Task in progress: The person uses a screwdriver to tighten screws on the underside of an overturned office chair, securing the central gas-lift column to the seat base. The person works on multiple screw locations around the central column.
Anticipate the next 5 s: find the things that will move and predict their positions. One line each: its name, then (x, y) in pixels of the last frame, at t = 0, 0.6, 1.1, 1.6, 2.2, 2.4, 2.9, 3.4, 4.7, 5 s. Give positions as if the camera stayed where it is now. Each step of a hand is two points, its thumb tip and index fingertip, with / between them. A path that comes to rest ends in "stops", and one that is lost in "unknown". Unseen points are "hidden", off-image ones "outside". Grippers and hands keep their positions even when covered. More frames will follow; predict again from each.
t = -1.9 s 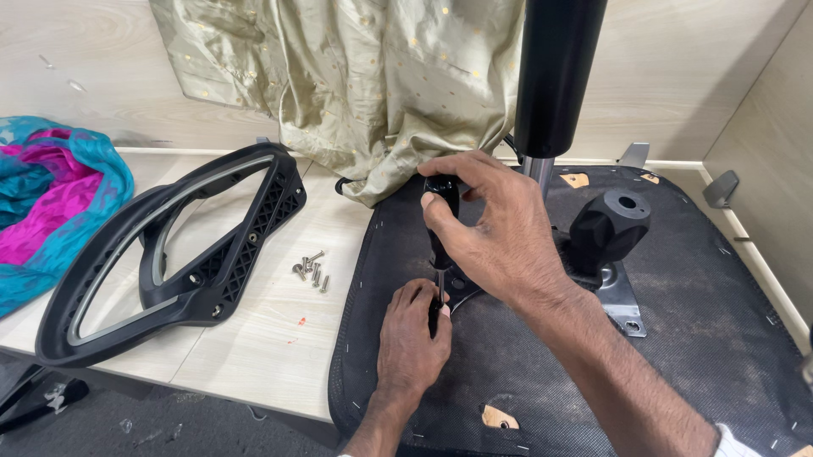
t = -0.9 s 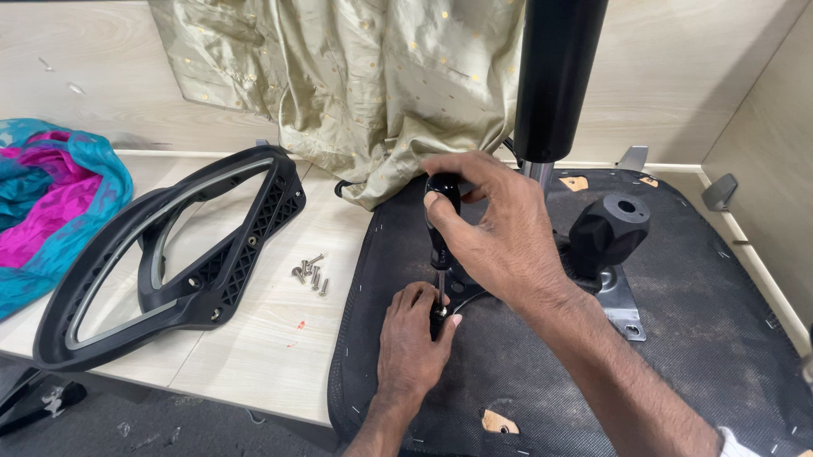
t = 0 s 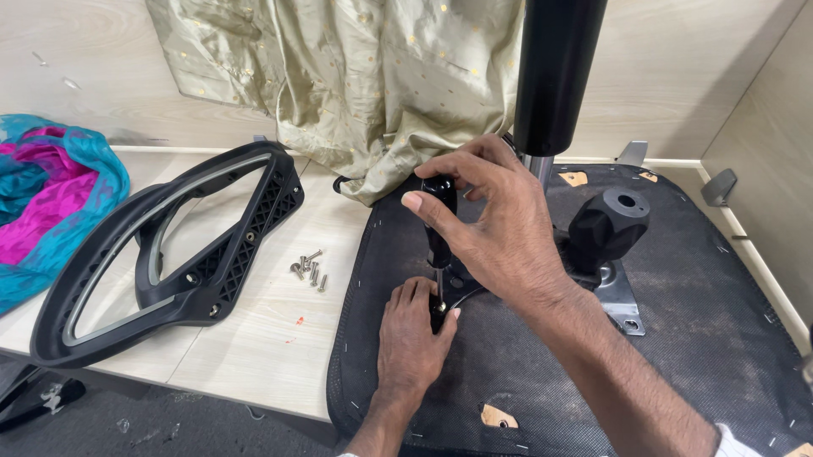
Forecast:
left hand: (458, 314)/(435, 292) (457, 313)/(433, 287) (456, 313)/(432, 287) (455, 315)/(434, 292) (452, 318)/(431, 288) (454, 316)/(432, 286) (457, 308)/(427, 274) (464, 310)/(428, 283) stops
right hand: (413, 207)/(426, 178) (413, 201)/(424, 176) (410, 201)/(423, 177) (405, 205)/(419, 180) (421, 208)/(428, 189) (430, 209)/(419, 176) (434, 205)/(426, 163) (417, 207)/(424, 161) (422, 208)/(430, 188) (421, 200)/(417, 177)

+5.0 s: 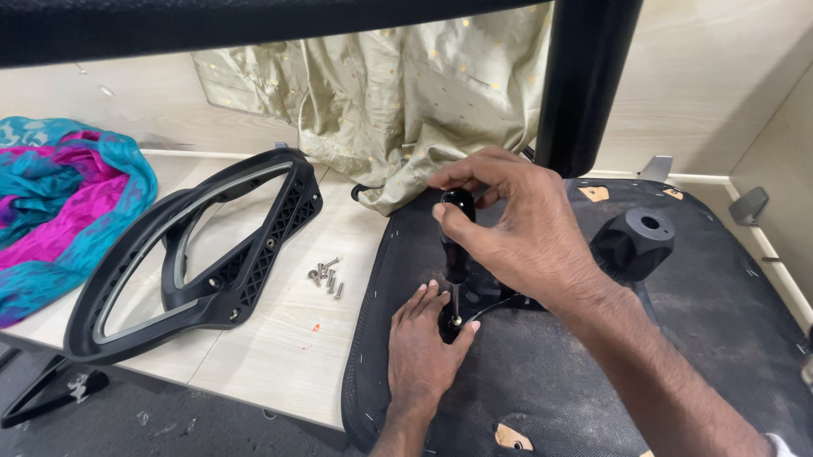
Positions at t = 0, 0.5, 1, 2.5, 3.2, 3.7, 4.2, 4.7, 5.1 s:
left hand: (478, 325)/(444, 298) (478, 324)/(445, 297) (473, 318)/(451, 301) (471, 330)/(448, 295) (477, 325)/(445, 292) (476, 325)/(445, 292) (475, 326)/(443, 294) (469, 322)/(452, 305) (458, 324)/(454, 308)
right hand: (442, 214)/(438, 192) (425, 214)/(435, 206) (459, 211)/(449, 190) (431, 226)/(445, 197) (455, 222)/(446, 195) (456, 210)/(447, 178) (456, 202)/(451, 177) (439, 229)/(471, 173) (468, 218)/(468, 177)

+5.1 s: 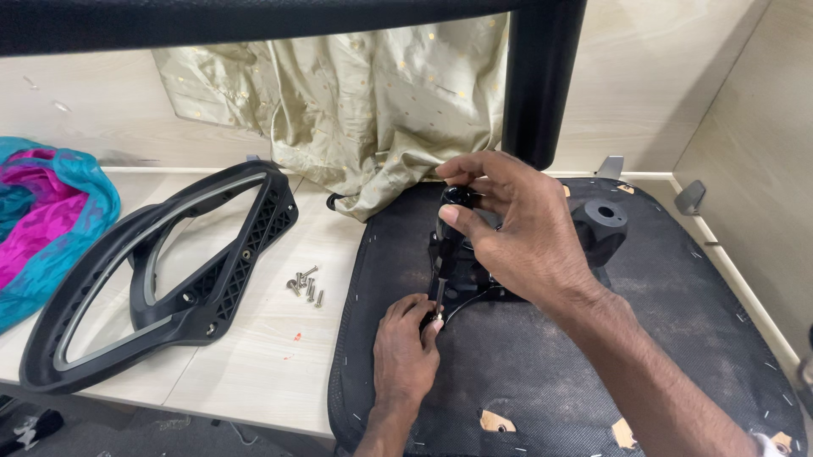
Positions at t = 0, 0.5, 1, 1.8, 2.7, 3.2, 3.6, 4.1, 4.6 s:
black-handled screwdriver: (448, 250) (482, 221) (478, 228) (477, 231) (553, 280) (556, 255) (566, 236) (595, 234) (567, 234)
black office chair: (544, 268) (544, 268) (544, 268) (544, 268) (540, 248) (535, 244) (541, 243) stops
silver screw: (438, 320) (419, 305) (338, 285) (332, 295) stops
left hand: (438, 323)/(434, 308) (421, 308)/(415, 305) (347, 294)/(338, 287) (334, 314)/(325, 305) (373, 305)/(355, 327) (378, 321)/(358, 345) (418, 347)/(393, 379) (526, 396)/(505, 428) (556, 437)/(543, 448)
right hand: (444, 216)/(443, 177) (481, 168)/(490, 146) (472, 178)/(481, 166) (457, 192)/(461, 179) (562, 157)/(570, 125) (551, 131)/(555, 108) (563, 127)/(560, 99) (574, 124)/(571, 104) (541, 130)/(589, 85)

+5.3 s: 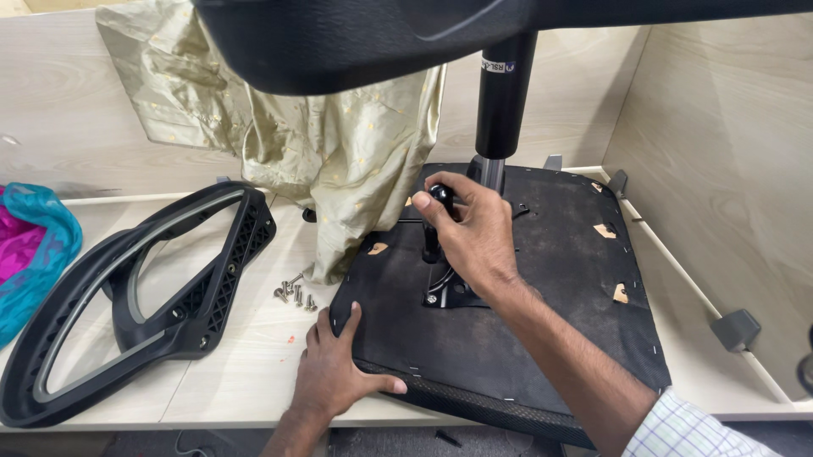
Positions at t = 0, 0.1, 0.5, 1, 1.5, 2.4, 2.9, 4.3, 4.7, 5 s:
black-handled screwdriver: (433, 241) (434, 244) (474, 235) (496, 231) (486, 225) (489, 239) (478, 246) (475, 240) stops
black office chair: (485, 241) (490, 242) (510, 241) stops
silver screw: (432, 300) (432, 300) (432, 300) (432, 300) (432, 300) (491, 259) (474, 270) (446, 250) stops
pale gold satin cloth: (305, 137) (305, 137) (305, 137) (306, 120) (308, 116) (291, 121) stops
left hand: (406, 392)/(352, 309) (416, 393)/(358, 314) (493, 387)/(405, 327) (384, 268)/(350, 255) (298, 211)/(305, 212) (481, 312)/(471, 287) (483, 316)/(472, 291) (488, 358)/(455, 289) (474, 317)/(466, 286) (478, 302)/(471, 289)
right hand: (416, 198)/(428, 183) (415, 204)/(428, 187) (459, 194)/(471, 181) (487, 190)/(493, 178) (475, 187)/(482, 176) (478, 200)/(483, 183) (460, 218)/(473, 203) (452, 215)/(464, 186) (472, 213)/(480, 187) (454, 212)/(474, 191)

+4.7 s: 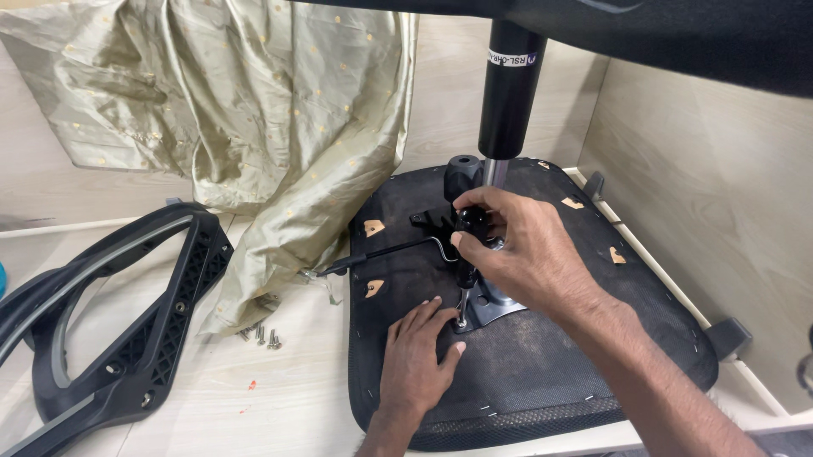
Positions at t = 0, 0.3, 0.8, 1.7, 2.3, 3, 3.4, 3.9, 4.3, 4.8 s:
left hand: (464, 348)/(453, 313) (467, 330)/(458, 316) stops
right hand: (459, 241)/(464, 210) (439, 242)/(458, 216) (441, 235)/(461, 212) (434, 234)/(453, 207) (439, 231)/(459, 209) (447, 229)/(464, 206) (441, 232)/(459, 210) (443, 229)/(457, 205) (461, 226)/(460, 204) (462, 219)/(458, 201)

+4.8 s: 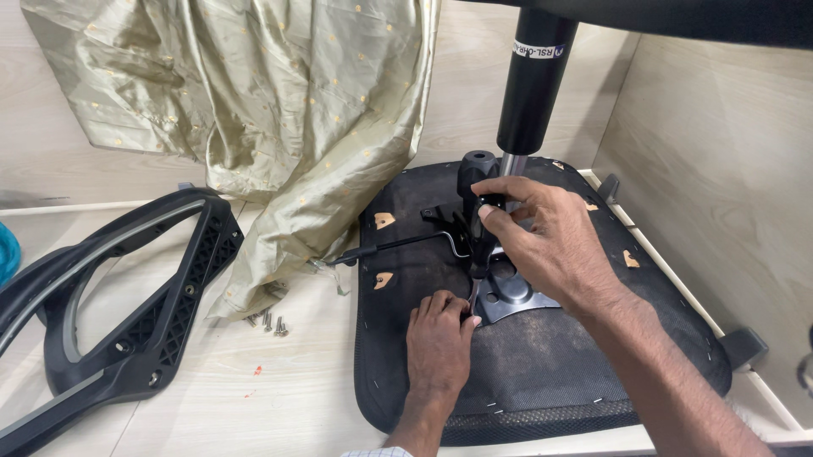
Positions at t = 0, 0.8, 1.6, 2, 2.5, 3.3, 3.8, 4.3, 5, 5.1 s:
right hand: (484, 211)/(479, 193) (468, 212)/(477, 198) (474, 214)/(472, 189) (451, 228)/(457, 196) (445, 225)/(458, 201) (465, 212)/(466, 181) (472, 217)/(474, 191) (464, 225)/(467, 204) (466, 222)/(473, 206) (475, 218)/(475, 194)

